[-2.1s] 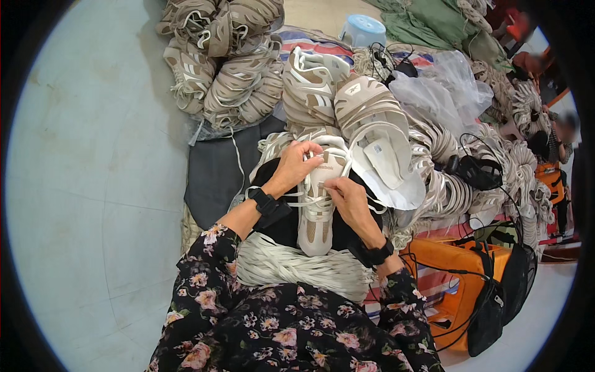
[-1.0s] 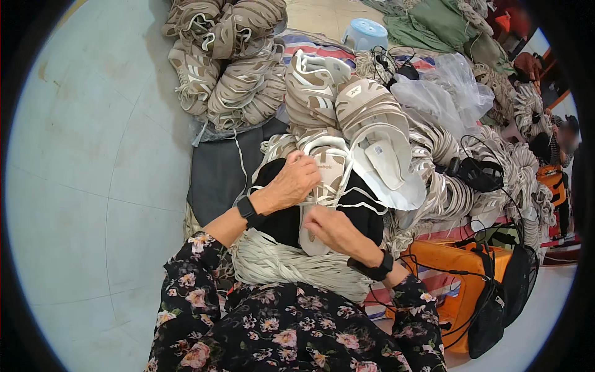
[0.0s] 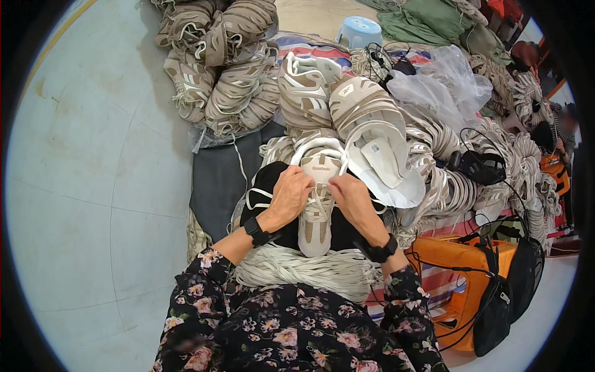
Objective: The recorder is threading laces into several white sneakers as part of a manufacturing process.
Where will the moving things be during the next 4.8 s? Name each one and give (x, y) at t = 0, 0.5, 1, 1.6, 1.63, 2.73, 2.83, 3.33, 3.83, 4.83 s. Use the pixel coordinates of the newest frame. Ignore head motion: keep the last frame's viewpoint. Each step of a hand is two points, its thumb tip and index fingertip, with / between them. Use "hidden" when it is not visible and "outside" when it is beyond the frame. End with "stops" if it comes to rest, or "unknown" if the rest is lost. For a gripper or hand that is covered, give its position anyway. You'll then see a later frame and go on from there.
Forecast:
left hand: (311, 190)/(311, 186) (310, 188)/(313, 185) (310, 187)/(310, 184) (307, 190)/(303, 190) (308, 193)/(304, 192) (287, 183)/(289, 170) (286, 179)/(287, 168) (182, 151)/(179, 149) (301, 206)/(300, 196) (302, 207)/(298, 203)
right hand: (332, 186)/(333, 183) (331, 186)/(334, 184) (334, 185)/(340, 186) (330, 187)/(331, 180) (331, 186)/(332, 180) (339, 231)/(338, 197) (354, 224)/(355, 190) (342, 199)/(340, 184) (342, 182)/(350, 184) (333, 191)/(331, 182)

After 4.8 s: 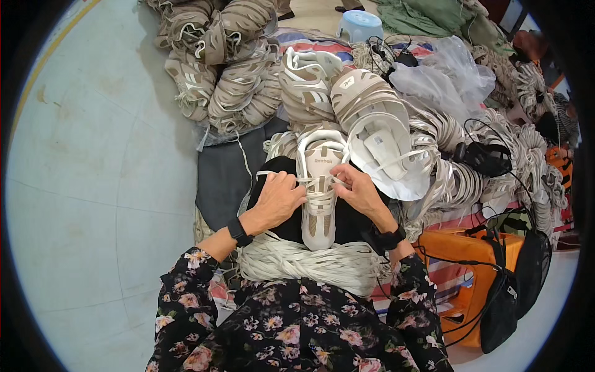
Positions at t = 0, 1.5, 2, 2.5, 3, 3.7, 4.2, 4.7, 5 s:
left hand: (306, 200)/(301, 197) (308, 191)/(300, 193) (308, 205)/(297, 202) (300, 190)/(298, 189) (283, 179)/(282, 175) (303, 183)/(312, 176) (306, 187)/(307, 183) (311, 180)/(303, 184) (310, 182)/(306, 182)
right hand: (336, 184)/(334, 175) (332, 177)/(333, 178) (335, 175)/(334, 173) (334, 178)/(333, 176) (356, 165)/(353, 157) (334, 182)/(330, 169) (325, 183)/(327, 180) (325, 178)/(327, 183) (330, 179)/(333, 188)

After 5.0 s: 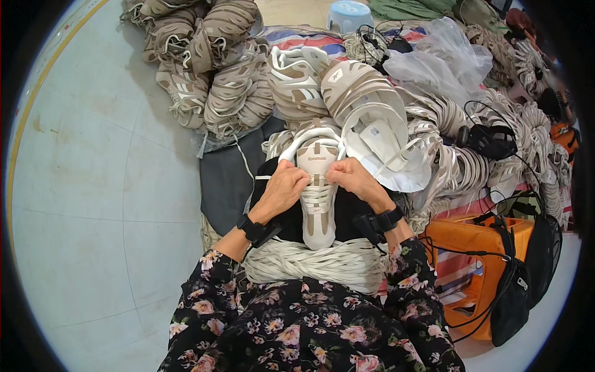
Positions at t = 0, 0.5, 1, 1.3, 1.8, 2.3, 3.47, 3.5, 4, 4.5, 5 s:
left hand: (308, 181)/(304, 181) (268, 185)/(273, 182) (165, 223)/(165, 223) (157, 230)/(156, 228) (224, 156)/(220, 144) (318, 161)/(324, 164) (327, 167)/(330, 171) (327, 167)/(330, 171) (295, 179)/(297, 186) (299, 185)/(298, 193) (298, 180)/(294, 183)
right hand: (327, 176)/(331, 185) (357, 172)/(362, 178) (495, 164)/(496, 166) (521, 192)/(523, 187) (370, 167)/(368, 155) (340, 184)/(337, 188) (339, 179)/(340, 184) (339, 179)/(340, 185) (319, 170)/(316, 165) (317, 180)/(310, 174) (316, 183)/(307, 174)

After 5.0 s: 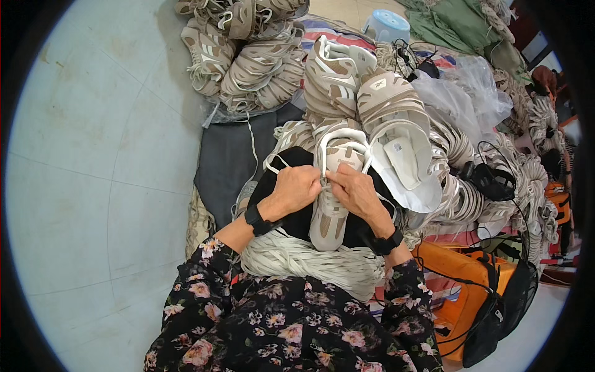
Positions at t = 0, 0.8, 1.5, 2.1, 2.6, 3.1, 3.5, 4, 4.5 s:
white shoelace: (330, 195) (335, 190) (338, 188) (336, 187) (339, 189) (340, 181) (337, 185) (338, 184) (333, 186)
left hand: (317, 177)/(311, 178) (311, 181)/(313, 178) (317, 190)/(313, 188) (323, 163)/(328, 152) (344, 177)/(346, 174) (273, 131)/(268, 131) (283, 161)/(285, 145) (223, 124)/(222, 115) (301, 170)/(303, 165)
right hand: (335, 183)/(328, 172) (420, 151)/(424, 152) (383, 162)/(383, 160) (366, 179)/(365, 165) (360, 184)/(363, 171) (376, 169)/(374, 162) (366, 207)/(374, 194) (366, 193)/(368, 182) (375, 187)/(374, 186)

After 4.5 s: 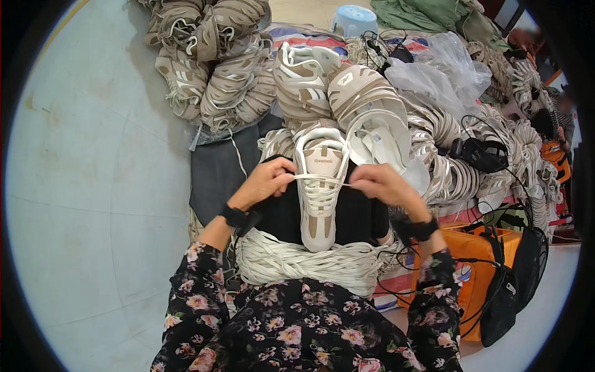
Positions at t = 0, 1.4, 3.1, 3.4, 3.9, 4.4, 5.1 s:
left hand: (287, 176)/(289, 170) (320, 157)/(325, 158) (301, 172)/(300, 171) (301, 187)/(297, 182) (333, 171)/(334, 169) (265, 148)/(262, 149) (291, 168)/(292, 157)
right hand: (361, 181)/(360, 180) (350, 178)/(348, 180) (315, 171)/(314, 169) (417, 153)/(416, 152) (368, 166)/(365, 172) (436, 151)/(431, 152) (361, 182)/(359, 160)

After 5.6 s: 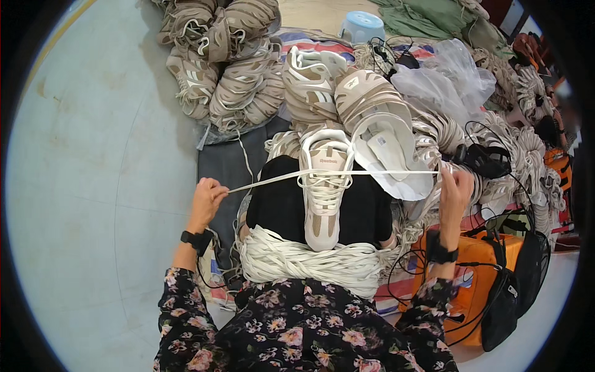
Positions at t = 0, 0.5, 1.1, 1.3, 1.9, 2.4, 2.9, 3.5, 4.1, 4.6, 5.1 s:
left hand: (222, 190)/(224, 186) (266, 145)/(267, 135) (338, 162)/(340, 164) (328, 160)/(329, 161) (301, 172)/(303, 179) (303, 167)/(299, 169) (295, 172)/(289, 171) (333, 168)/(337, 164) (260, 140)/(258, 140) (298, 182)/(305, 172) (316, 204)/(308, 198)
right hand: (446, 179)/(445, 171) (358, 178)/(357, 172) (349, 172)/(349, 172) (346, 171)/(347, 172) (322, 171)/(318, 163) (318, 171)/(314, 163) (370, 146)/(374, 143) (349, 173)/(349, 166) (348, 175)/(348, 168) (347, 183)/(345, 171) (340, 198)/(344, 189)

